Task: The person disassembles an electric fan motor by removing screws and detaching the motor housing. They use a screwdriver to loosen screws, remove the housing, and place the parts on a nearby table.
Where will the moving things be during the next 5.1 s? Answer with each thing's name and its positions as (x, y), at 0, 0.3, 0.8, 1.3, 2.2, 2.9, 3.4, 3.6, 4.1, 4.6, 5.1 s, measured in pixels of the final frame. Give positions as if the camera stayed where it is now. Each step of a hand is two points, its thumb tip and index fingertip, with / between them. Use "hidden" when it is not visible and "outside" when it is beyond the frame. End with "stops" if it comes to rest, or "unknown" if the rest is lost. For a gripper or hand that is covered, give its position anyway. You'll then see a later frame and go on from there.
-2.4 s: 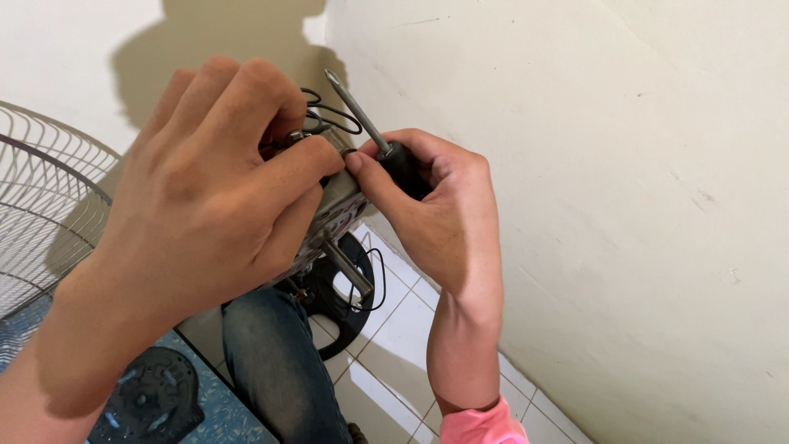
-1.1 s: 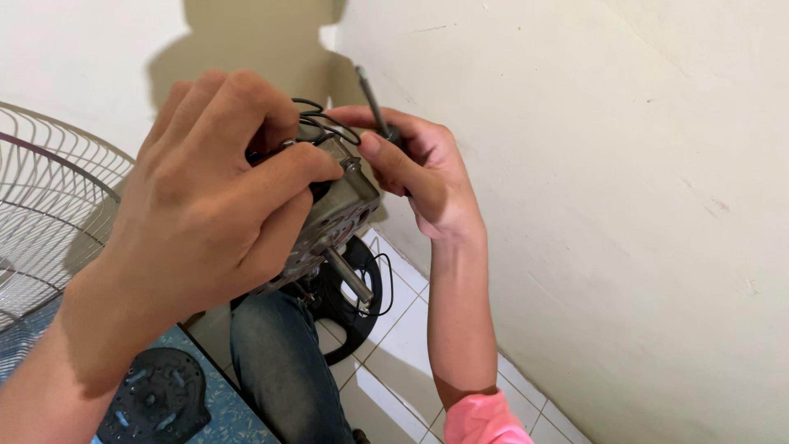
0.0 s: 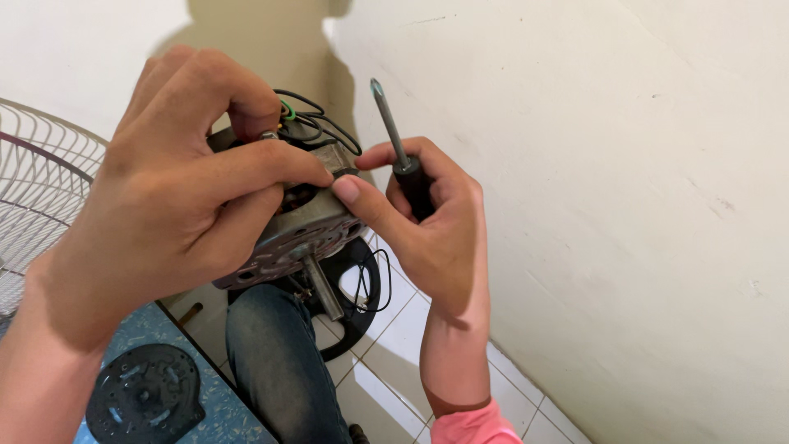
black-handled screwdriver: (404, 165) (412, 178) (395, 187) (406, 183) (441, 198) (438, 242) (353, 309) (284, 344) (154, 426) outside outside
long silver bolt: hidden hidden hidden (365, 183) (397, 197) (389, 238) (299, 311) (230, 350) (109, 442) outside outside
fan motor with copper windings: (302, 166) (307, 158) (316, 157) (316, 151) (315, 156) (281, 95) stops
left hand: (276, 172)/(308, 173) (291, 179)/(320, 177) (301, 188)/(325, 178) (310, 188)/(325, 182) (316, 193)/(330, 183) (207, 226)/(198, 220) (148, 356)/(130, 356) (123, 387)/(101, 381) outside outside outside
right hand: (349, 186)/(368, 172) (356, 176)/(372, 182) (365, 181)/(375, 192) (378, 191)/(381, 201) (416, 205)/(422, 219) (408, 249)/(417, 263) (322, 321)/(332, 325) (250, 359)/(268, 357) outside/(139, 437) outside outside

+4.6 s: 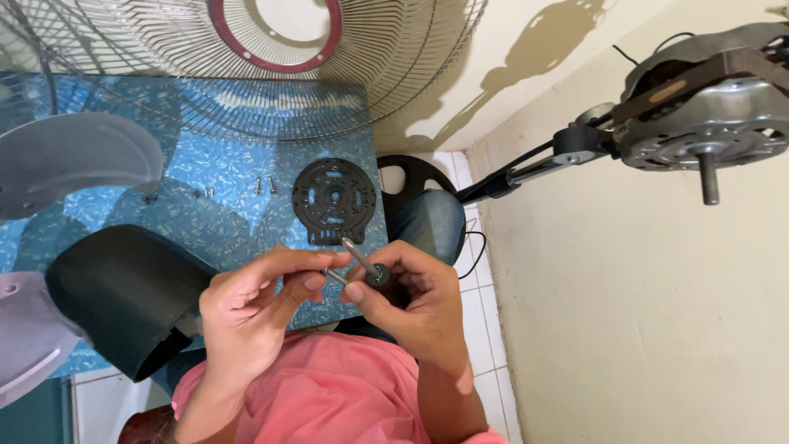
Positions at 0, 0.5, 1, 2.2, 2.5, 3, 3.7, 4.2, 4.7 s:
black-handled screwdriver: (375, 273) (352, 275) (349, 272) (332, 283) stops
long silver bolt: (337, 277) (319, 289) (315, 289) (302, 300) (303, 301) (304, 301) (309, 295) stops
small metal nut: (325, 271) (308, 288) (305, 288) (293, 298) (295, 299) (295, 297) (302, 291) stops
left hand: (316, 274)/(326, 257) (303, 295)/(306, 281) (297, 299)/(281, 263) (282, 306)/(271, 273) (280, 308)/(271, 277) (284, 300)/(278, 268) (293, 301)/(282, 271) (291, 301)/(280, 273) (298, 298)/(280, 269)
right hand: (352, 288)/(361, 277) (338, 288)/(339, 289) (337, 285)/(336, 287) (319, 297)/(318, 302) (322, 299)/(317, 302) (321, 296)/(317, 304) (325, 293)/(320, 299) stops

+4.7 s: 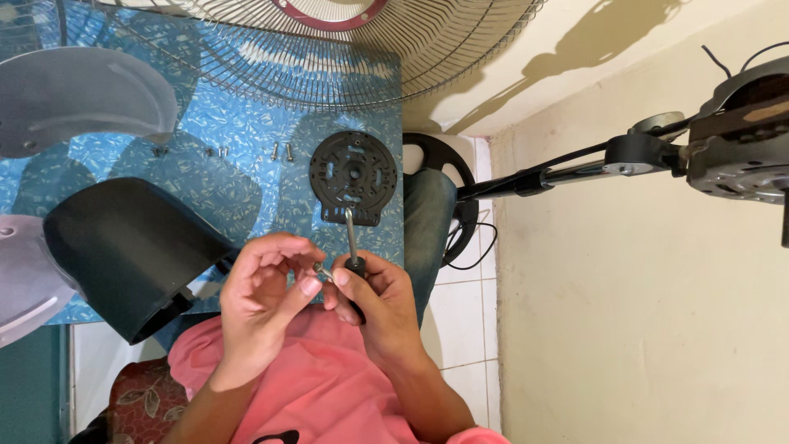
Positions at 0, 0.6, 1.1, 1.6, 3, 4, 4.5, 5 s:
black-handled screwdriver: (354, 261) (355, 251) (361, 223) (352, 199) (345, 181) (672, 324) outside outside
long silver bolt: (324, 273) (325, 252) (313, 213) (297, 168) stops
small metal nut: (318, 266) (319, 249) hidden hidden hidden hidden hidden hidden
round metal motor end housing: (746, 173) (746, 173) (746, 173) (746, 173) (746, 173) (746, 173) (748, 202) (732, 201)
left hand: (315, 276)/(301, 243) (325, 262)/(318, 238) (317, 223)/(321, 217) (300, 175)/(290, 174) (294, 164)/(292, 155) (598, 236)/(613, 218) (767, 222)/outside (748, 206)/(765, 168)
right hand: (342, 271)/(335, 275) (343, 259)/(336, 261) (346, 226)/(343, 230) (338, 202)/(338, 207) (335, 184)/(345, 181) (673, 288)/(640, 312) outside outside/(781, 223)

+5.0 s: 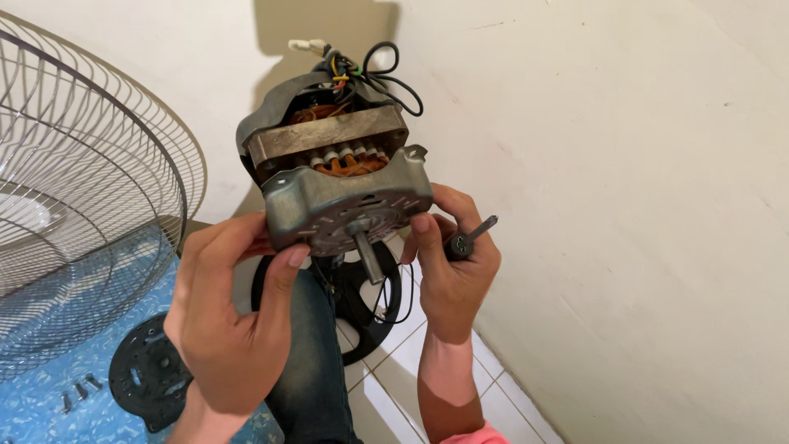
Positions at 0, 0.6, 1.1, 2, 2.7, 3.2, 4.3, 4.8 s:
black-handled screwdriver: (462, 244) (464, 317) (412, 391) (289, 391) (226, 377) outside (186, 394) (224, 391)
round metal motor end housing: (350, 208) (351, 280) (284, 359) (155, 405) (85, 402) (40, 443) outside outside
left hand: (299, 244)/(260, 217) (297, 322)/(261, 293) (230, 388)/(201, 363) outside/(90, 411) (80, 437)/(48, 395) outside/(67, 402) outside/(117, 439) outside
right hand: (420, 212)/(420, 189) (423, 284)/(428, 256) (357, 367)/(371, 344) (245, 411)/(253, 363) (188, 391)/(191, 365) outside (166, 387)/(171, 404) (202, 428)/(209, 391)

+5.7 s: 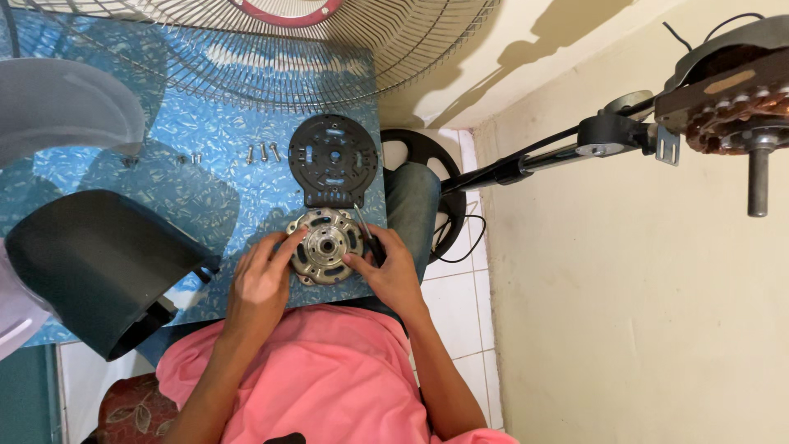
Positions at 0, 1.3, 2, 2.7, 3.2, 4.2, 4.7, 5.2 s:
black-handled screwdriver: (371, 239) (669, 252) (739, 205) (710, 176) (702, 154) (700, 164) (694, 204) (616, 249)
round metal motor end housing: (325, 245) (319, 267) stops
fan motor with copper windings: (734, 95) (734, 95) (734, 95) (712, 103) (710, 93) (692, 76) (726, 84) (726, 84)
left hand: (280, 266)/(300, 229) (608, 195)/(634, 156) (682, 129)/(696, 96) (681, 65)/(674, 54) (709, 55)/(702, 47) (672, 16)/(668, 35) (684, 108)/(690, 59) (582, 194)/(592, 173)
right hand: (343, 258)/(361, 229) (664, 217)/(655, 203) (726, 165)/(728, 154) (719, 145)/(711, 125) (715, 124)/(700, 111) (716, 131)/(711, 105) (710, 182)/(699, 151) (629, 253)/(633, 194)

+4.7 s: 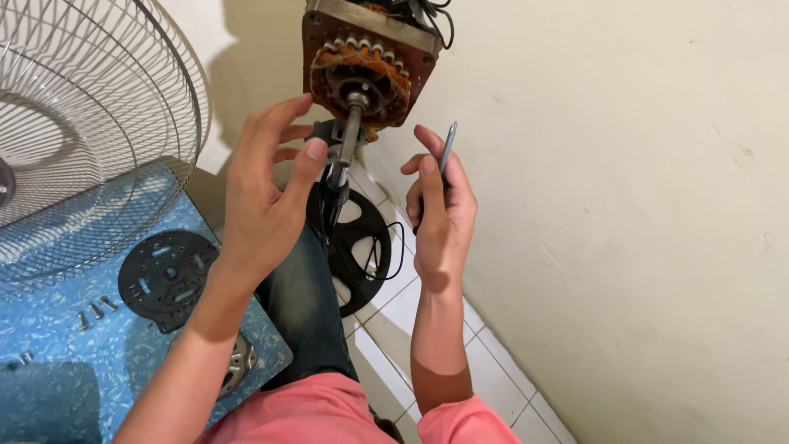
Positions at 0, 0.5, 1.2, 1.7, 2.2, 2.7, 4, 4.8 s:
black-handled screwdriver: (440, 179) (392, 256) (249, 318) (179, 344) (175, 345) (182, 352) (151, 340) (144, 344)
left hand: (317, 142)/(306, 99) (287, 250)/(291, 226) (224, 308)/(227, 300) (151, 339)/(159, 326) (139, 359)/(137, 357) (148, 374)/(145, 378) (138, 373)/(126, 367) (163, 415)/(151, 390)
right hand: (428, 160)/(422, 132) (396, 256)/(385, 199) (252, 334)/(239, 282) (188, 359)/(172, 323) (176, 358)/(173, 335) (184, 356)/(182, 334) (172, 349)/(150, 325) (160, 419)/(136, 402)

